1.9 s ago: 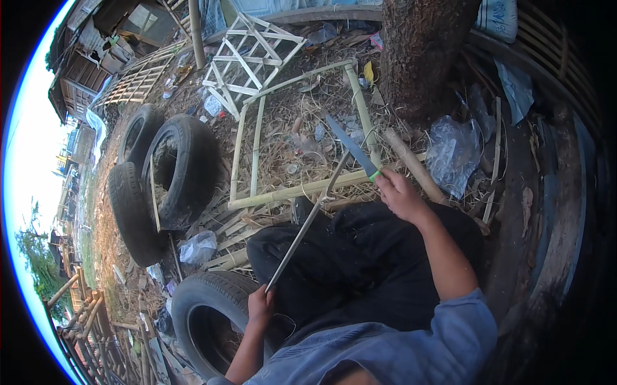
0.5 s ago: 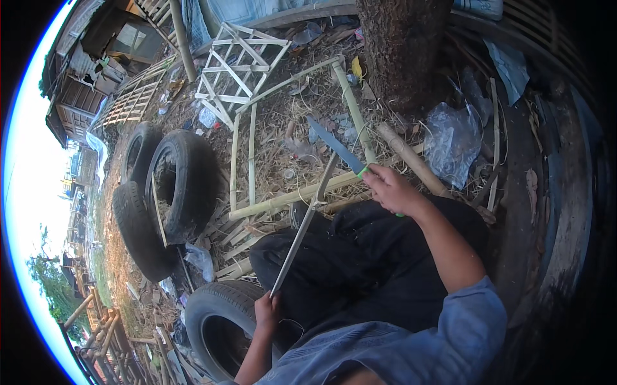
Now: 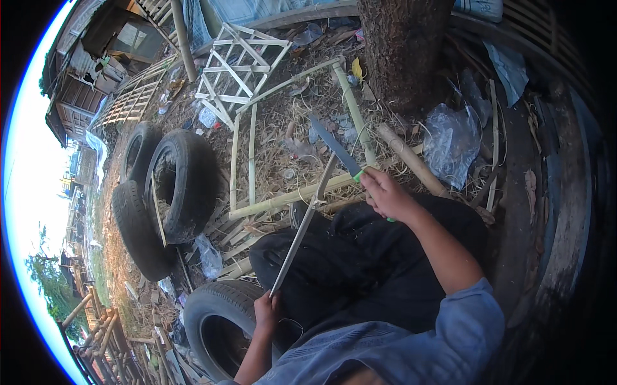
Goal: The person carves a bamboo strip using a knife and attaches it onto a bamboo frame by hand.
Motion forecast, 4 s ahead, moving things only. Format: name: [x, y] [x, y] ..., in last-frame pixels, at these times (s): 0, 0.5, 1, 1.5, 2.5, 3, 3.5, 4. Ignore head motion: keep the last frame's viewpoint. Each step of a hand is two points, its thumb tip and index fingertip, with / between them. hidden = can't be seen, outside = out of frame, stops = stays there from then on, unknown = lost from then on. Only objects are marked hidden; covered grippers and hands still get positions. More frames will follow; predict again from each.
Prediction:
knife with green handle: [346, 160] [347, 150] [344, 160] [346, 158] [349, 160] [333, 185] [346, 158] [385, 134]
right hand: [364, 171]/[364, 182] [360, 176]/[359, 186] [362, 175]/[364, 186] [361, 177]/[364, 184] [362, 181]/[367, 181] [353, 190]/[357, 196] [363, 178]/[362, 185] [375, 166]/[370, 177]

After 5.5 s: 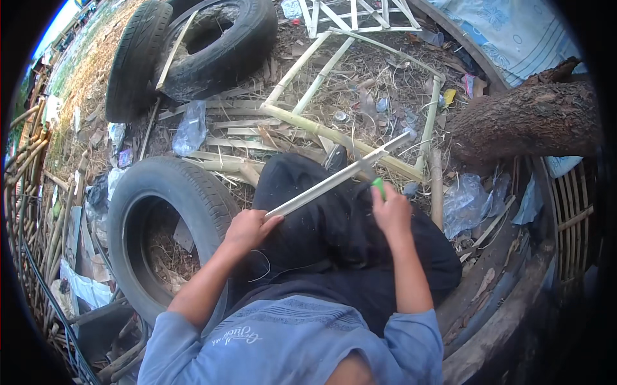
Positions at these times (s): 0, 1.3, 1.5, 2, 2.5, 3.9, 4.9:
knife with green handle: [369, 172] [377, 155] [331, 179] [375, 176] [382, 164] [367, 122] [446, 181]
flat bamboo strip: [335, 179] [341, 173] [340, 176] [346, 171] [341, 168] [339, 166] [331, 152]
left hand: [281, 219]/[265, 227] [284, 219]/[265, 227] [282, 220]/[264, 229] [283, 217]/[264, 226] [278, 217]/[260, 223] [275, 216]/[262, 221] [271, 211]/[257, 224]
right hand: [372, 189]/[380, 194] [378, 172]/[389, 180] [350, 193]/[365, 196] [378, 190]/[388, 199] [374, 188]/[386, 196] [378, 152]/[385, 151] [439, 197]/[447, 198]

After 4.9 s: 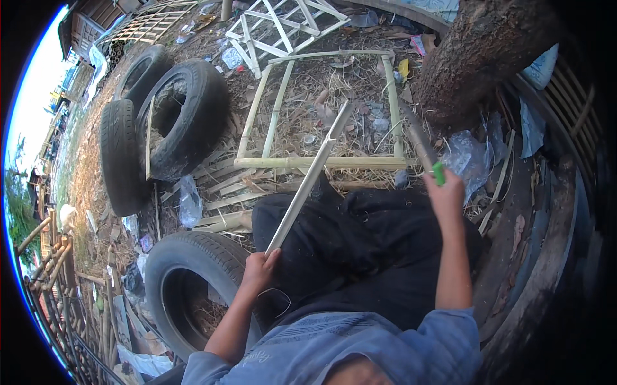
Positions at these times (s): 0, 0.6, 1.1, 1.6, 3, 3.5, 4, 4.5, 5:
knife with green handle: [428, 156] [386, 192] [417, 188] [474, 174] [461, 200] stops
flat bamboo strip: [311, 176] [389, 172] [408, 191] [376, 150] [417, 130] [431, 117] [430, 115] [433, 119] [430, 114]
rectangular bamboo frame: [324, 107] [324, 107] [324, 107] [324, 107] [324, 107] [324, 108] [314, 113] [327, 119] [330, 134]
left hand: [277, 250]/[271, 264] [342, 245]/[339, 263] [378, 276]/[379, 278] [370, 230]/[373, 231] [368, 163]/[369, 173] [361, 152]/[364, 155] [335, 148]/[349, 151] [342, 158]/[357, 158] [352, 187]/[363, 187]
right hand: [426, 176]/[436, 173] [364, 218]/[367, 209] [397, 208]/[395, 202] [473, 195]/[475, 191] [414, 175]/[410, 175] [426, 169]/[424, 167] [427, 170]/[428, 167] stops

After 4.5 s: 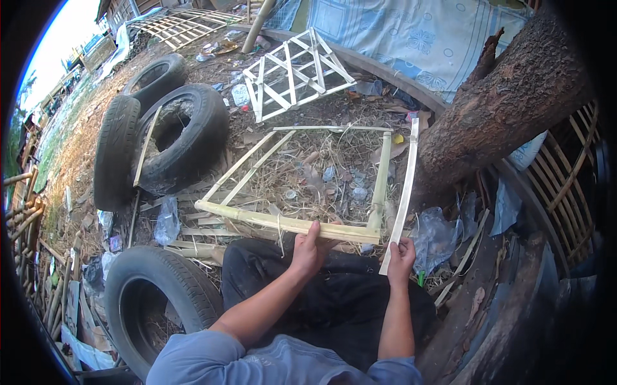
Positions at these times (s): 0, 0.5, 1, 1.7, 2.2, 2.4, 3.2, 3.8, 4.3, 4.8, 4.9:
flat bamboo strip: [406, 196] [404, 192] [402, 194] [256, 180] [251, 203] [250, 202] [254, 202] [257, 195] [264, 196] stops
rectangular bamboo frame: [310, 180] [309, 194] [299, 202] [273, 203] [271, 207] stops
left hand: [315, 221]/[328, 224] [319, 247]/[329, 249] [307, 248]/[308, 249] [251, 250]/[263, 251] [255, 255]/[272, 253] [252, 254]/[269, 250] [258, 256]/[272, 252] [259, 256]/[275, 251] stops
right hand: [393, 243]/[396, 240] [393, 242]/[395, 238] [389, 242]/[393, 240] [303, 235]/[305, 221] [297, 248]/[298, 230] [295, 244]/[296, 227] [301, 241]/[298, 224] [311, 236]/[308, 220] [317, 237]/[313, 222] [327, 238]/[322, 223] [325, 240]/[321, 224]

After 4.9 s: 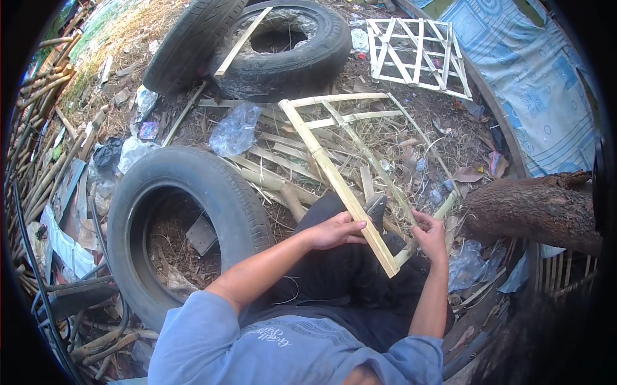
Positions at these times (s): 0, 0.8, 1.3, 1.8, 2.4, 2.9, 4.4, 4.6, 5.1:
flat bamboo strip: [375, 162] [372, 165] [372, 166] [372, 166] [375, 172] [384, 179] [425, 205] [455, 224] [460, 252]
rectangular bamboo frame: [376, 171] [378, 172] [384, 173] [389, 174] [388, 177] [394, 178] [392, 174] [394, 176] [399, 177]
left hand: [364, 222]/[374, 219] [362, 221]/[373, 218] [360, 220]/[370, 220] [355, 215]/[365, 215] [356, 216]/[365, 216] [356, 217]/[365, 216] [360, 218]/[366, 219] [357, 217]/[364, 217] [354, 209]/[352, 209]
right hand: [412, 229]/[412, 212] [409, 230]/[411, 212] [402, 230]/[405, 212] [398, 225]/[401, 209] [402, 224]/[408, 207] [419, 244]/[422, 238] [451, 275]/[459, 274] [455, 283]/[462, 282] [449, 291]/[452, 296]

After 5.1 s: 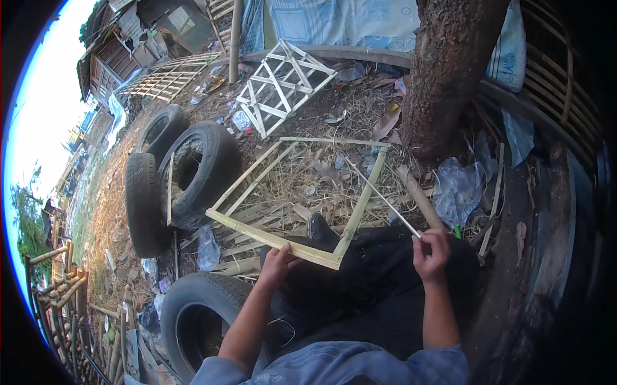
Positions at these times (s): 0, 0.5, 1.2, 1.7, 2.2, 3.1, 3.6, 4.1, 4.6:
flat bamboo strip: [385, 199] [406, 187] [418, 159] [423, 147] [389, 190] [362, 186] [358, 178] [359, 162] [364, 170]
rectangular bamboo frame: [304, 194] [310, 191] [303, 171] [289, 151] [301, 171] [319, 189] [304, 187] [308, 170] [317, 174]
left hand: [287, 243]/[293, 244] [295, 237]/[292, 229] [267, 191]/[272, 184] [250, 195]/[259, 192] [279, 227]/[285, 220] [341, 238]/[343, 235] [348, 248]/[341, 241] [342, 212]/[338, 208] [347, 218]/[348, 220]
right hand: [414, 236]/[420, 238] [468, 223]/[464, 229] [477, 224]/[474, 226] [476, 222]/[474, 223] [420, 229]/[419, 228] [365, 232]/[368, 232] [370, 229]/[374, 228] [367, 204]/[371, 203] [370, 216]/[374, 215]

